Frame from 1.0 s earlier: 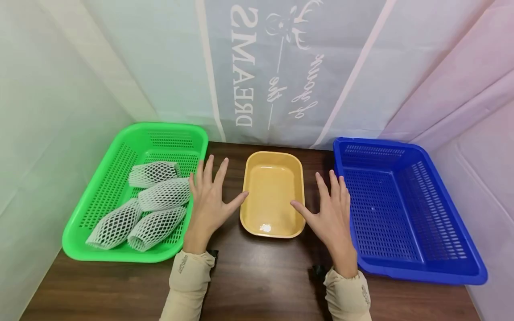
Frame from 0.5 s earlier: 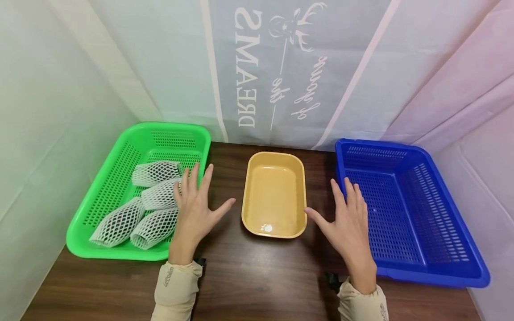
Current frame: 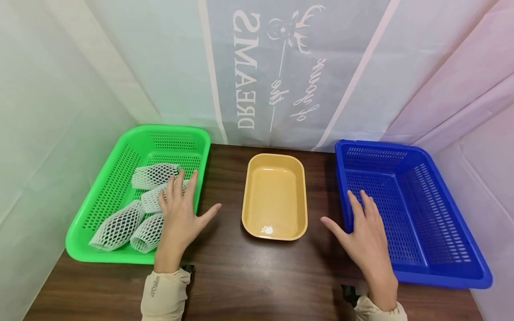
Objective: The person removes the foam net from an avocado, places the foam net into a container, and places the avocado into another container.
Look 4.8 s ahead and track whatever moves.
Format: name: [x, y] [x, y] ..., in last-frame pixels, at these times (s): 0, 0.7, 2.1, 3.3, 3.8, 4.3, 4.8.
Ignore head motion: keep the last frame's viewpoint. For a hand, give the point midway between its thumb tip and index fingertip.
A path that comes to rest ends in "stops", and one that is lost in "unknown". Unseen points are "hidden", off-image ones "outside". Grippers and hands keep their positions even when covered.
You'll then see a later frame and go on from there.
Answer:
white foam net sleeve: [156, 199] [156, 199] [156, 199] [156, 199] [156, 199] [173, 195] [175, 195]
dark green avocado: [159, 198] [159, 198] [159, 198] [159, 198] [159, 198] [175, 196] [177, 195]
left hand: [210, 189] [192, 192] [171, 203] [172, 198] [180, 190] [183, 195] [185, 197]
right hand: [343, 206] [376, 224] [389, 265] [382, 278] [376, 266] [362, 258] [362, 258]

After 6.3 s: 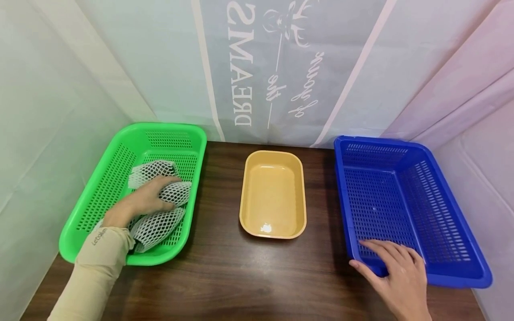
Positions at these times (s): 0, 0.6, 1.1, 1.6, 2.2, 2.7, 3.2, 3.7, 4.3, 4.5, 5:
white foam net sleeve: [170, 194] [171, 192] [166, 187] [166, 186] [168, 189] [181, 195] [196, 208] [212, 221] [226, 238] [232, 245] [246, 259]
dark green avocado: [170, 194] [171, 192] [166, 187] [165, 186] [167, 189] [180, 195] [194, 208] [211, 221] [225, 238] [231, 245] [244, 259]
left hand: [180, 194] [178, 191] [175, 187] [174, 186] [177, 189] [191, 195] [206, 208] [222, 222] [235, 240] [240, 246] [255, 263]

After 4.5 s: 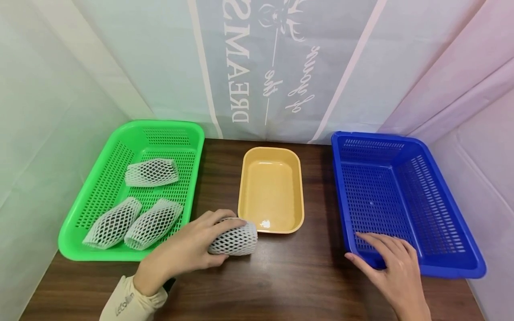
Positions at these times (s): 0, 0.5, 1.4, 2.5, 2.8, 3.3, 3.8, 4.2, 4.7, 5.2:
white foam net sleeve: [230, 240] [244, 254] [262, 263] [261, 260] [257, 258] stops
dark green avocado: [229, 240] [242, 254] [261, 263] [259, 260] [257, 258] [256, 256] [258, 256] [260, 257] [264, 257] [267, 258]
left hand: [239, 242] [253, 257] [271, 266] [269, 261] [262, 260] [258, 256] [253, 258] stops
right hand: [359, 250] [359, 248] [357, 250] [297, 260] [293, 260] [285, 260] [281, 259] [278, 260] stops

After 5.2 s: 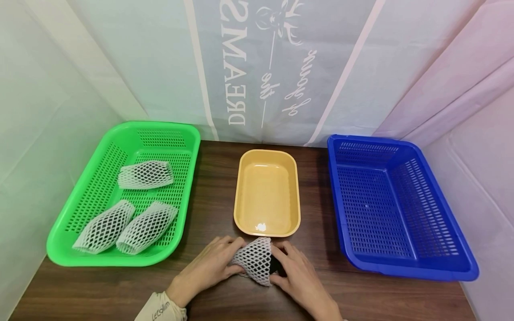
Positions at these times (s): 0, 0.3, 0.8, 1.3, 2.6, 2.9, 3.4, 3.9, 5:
white foam net sleeve: [253, 260] [254, 261] [256, 261] [254, 260] [243, 240] [248, 236] [251, 228] [259, 216] [267, 196]
dark green avocado: [263, 261] [266, 262] [271, 263] [281, 265] [300, 251] [317, 247] [351, 239] [387, 226] [377, 166]
left hand: [248, 263] [249, 263] [250, 262] [246, 261] [229, 242] [232, 236] [238, 228] [247, 215] [258, 194]
right hand: [272, 264] [271, 268] [275, 266] [275, 265] [303, 256] [323, 252] [356, 243] [392, 229] [384, 167]

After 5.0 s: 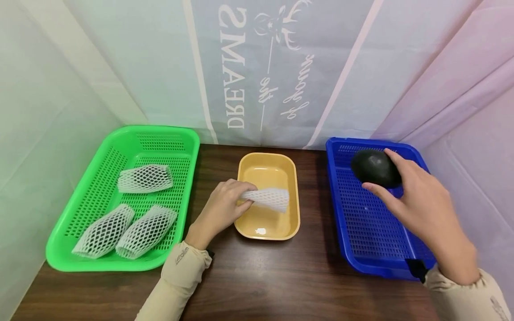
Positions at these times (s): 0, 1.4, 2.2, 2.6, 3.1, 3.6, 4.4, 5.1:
white foam net sleeve: [267, 199] [274, 183] [271, 184] stops
dark green avocado: [376, 169] [354, 171] [355, 176] stops
left hand: [258, 197] [269, 181] [265, 180] [266, 182] [266, 184] [266, 186] [261, 193] [241, 195]
right hand: [382, 169] [360, 169] [363, 174] [364, 176] [367, 173] [363, 170] [358, 193] [347, 226]

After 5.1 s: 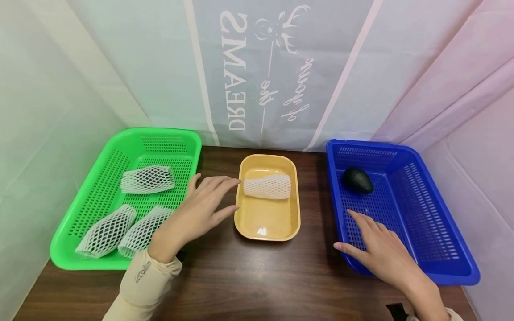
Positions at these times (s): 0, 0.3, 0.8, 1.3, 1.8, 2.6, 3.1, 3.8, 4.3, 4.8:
left hand: [241, 196] [229, 192] [211, 184] [194, 179] [184, 177] [165, 177] [157, 176] stops

